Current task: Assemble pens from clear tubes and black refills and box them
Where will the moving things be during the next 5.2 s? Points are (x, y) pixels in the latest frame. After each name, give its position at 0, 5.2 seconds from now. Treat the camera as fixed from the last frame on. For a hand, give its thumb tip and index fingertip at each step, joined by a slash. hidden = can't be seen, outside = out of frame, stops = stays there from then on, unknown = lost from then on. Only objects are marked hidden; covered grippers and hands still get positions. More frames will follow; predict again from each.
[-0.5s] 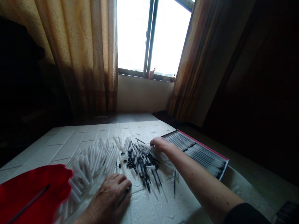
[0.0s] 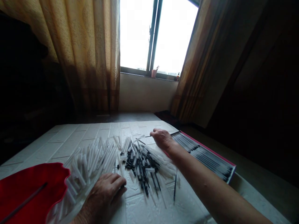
right hand: (151, 138)/(151, 138) (138, 158)/(138, 162)

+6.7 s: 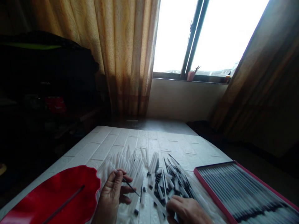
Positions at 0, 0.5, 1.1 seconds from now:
clear pen tube: (156, 201) (152, 210) (147, 200)
left hand: (125, 171)/(124, 173) (126, 173)/(127, 175) (144, 201)/(147, 184)
right hand: (173, 214)/(170, 217) (167, 220)/(168, 222) (157, 218)/(154, 218)

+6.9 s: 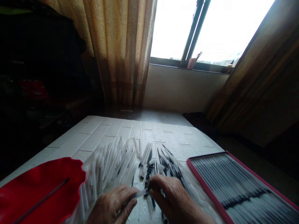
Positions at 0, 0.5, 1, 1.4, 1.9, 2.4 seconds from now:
clear pen tube: (139, 195) (138, 191) (131, 191) (133, 182) (135, 189) (138, 189)
small black end plug: (148, 190) (146, 180) hidden hidden hidden hidden
translucent pen cap: hidden hidden hidden hidden (157, 173) (150, 180)
left hand: (134, 202)/(141, 196) (137, 202)/(142, 201) (130, 192)/(135, 189) (131, 190)/(135, 179) (134, 200)/(141, 190) (134, 201)/(143, 192)
right hand: (152, 190)/(153, 194) (160, 180)/(153, 179) (159, 189)/(157, 197) (152, 202)/(152, 200) (156, 173)/(153, 167) (151, 173)/(152, 178)

